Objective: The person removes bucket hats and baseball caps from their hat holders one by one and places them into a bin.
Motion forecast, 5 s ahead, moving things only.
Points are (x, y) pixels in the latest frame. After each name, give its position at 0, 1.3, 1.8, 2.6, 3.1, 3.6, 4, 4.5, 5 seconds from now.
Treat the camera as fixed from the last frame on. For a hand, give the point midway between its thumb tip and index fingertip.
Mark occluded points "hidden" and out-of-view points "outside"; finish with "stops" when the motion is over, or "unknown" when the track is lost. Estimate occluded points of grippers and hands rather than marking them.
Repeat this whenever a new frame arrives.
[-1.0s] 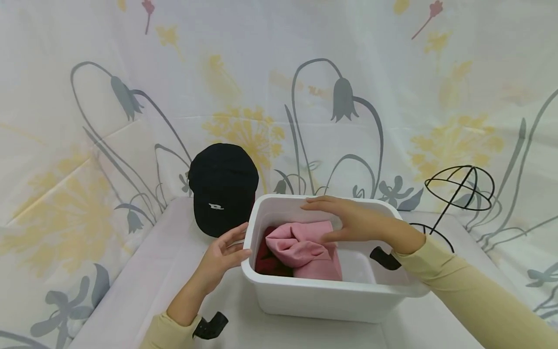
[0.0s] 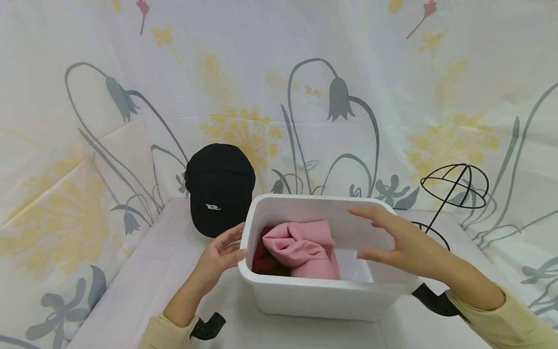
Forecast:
right hand: (355, 231) (406, 237) stops

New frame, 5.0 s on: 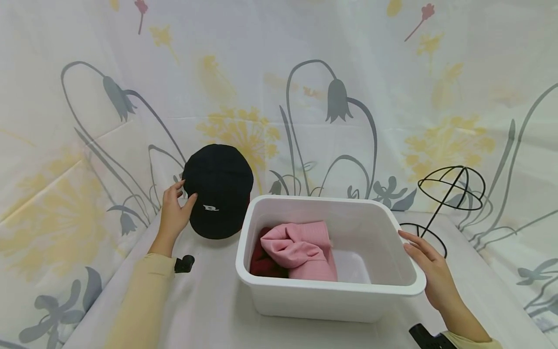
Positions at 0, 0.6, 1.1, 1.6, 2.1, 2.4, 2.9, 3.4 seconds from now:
black baseball cap with white R: (218, 190) (217, 191) (217, 191) (217, 187) (217, 180) (218, 174) (224, 172) (248, 175)
left hand: (193, 188) (191, 188) (190, 186) (190, 175) (185, 164) (183, 155) (187, 146) (207, 143)

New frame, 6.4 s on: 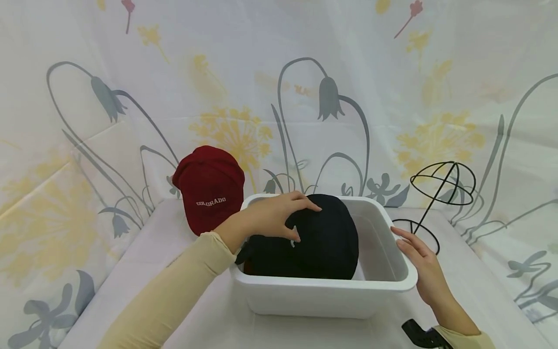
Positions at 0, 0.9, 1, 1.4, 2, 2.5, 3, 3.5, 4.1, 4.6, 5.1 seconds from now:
black baseball cap with white R: (314, 239) (321, 251) (322, 252) (322, 255) (308, 248) stops
left hand: (312, 224) (328, 242) (328, 245) (326, 251) (321, 237) (306, 226) (278, 215) (248, 205) (219, 199) (200, 188) (194, 185)

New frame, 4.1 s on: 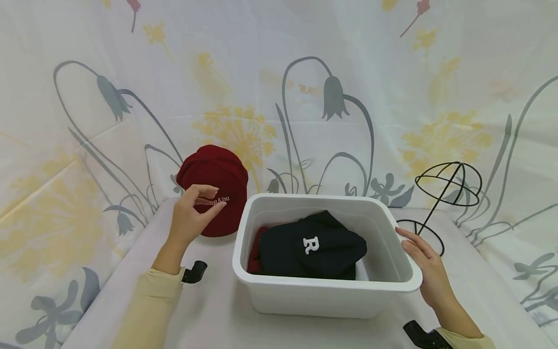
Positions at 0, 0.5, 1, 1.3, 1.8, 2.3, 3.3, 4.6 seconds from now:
dark red Colorado baseball cap: (214, 186) (214, 186) (214, 186) (214, 186) (214, 186) (216, 189) (208, 190) (211, 175)
left hand: (223, 198) (204, 187) (198, 184) (196, 182) (193, 183) (191, 184) (185, 181) (187, 154)

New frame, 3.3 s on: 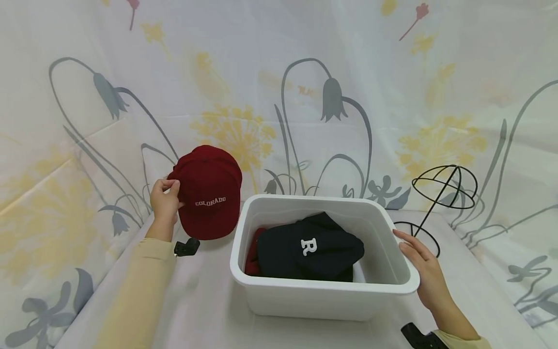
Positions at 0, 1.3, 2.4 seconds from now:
dark red Colorado baseball cap: (208, 191) (213, 176) (227, 153)
left hand: (182, 181) (185, 153) (191, 129)

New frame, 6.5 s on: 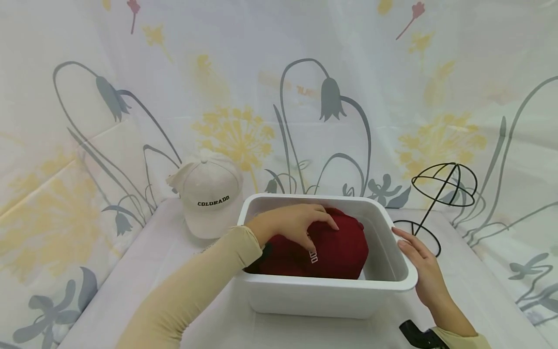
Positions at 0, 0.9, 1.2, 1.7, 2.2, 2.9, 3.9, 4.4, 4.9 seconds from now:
left hand: (328, 240) (329, 259) (327, 248) (320, 227) (285, 206) (226, 202) (196, 191) (191, 187) (190, 184)

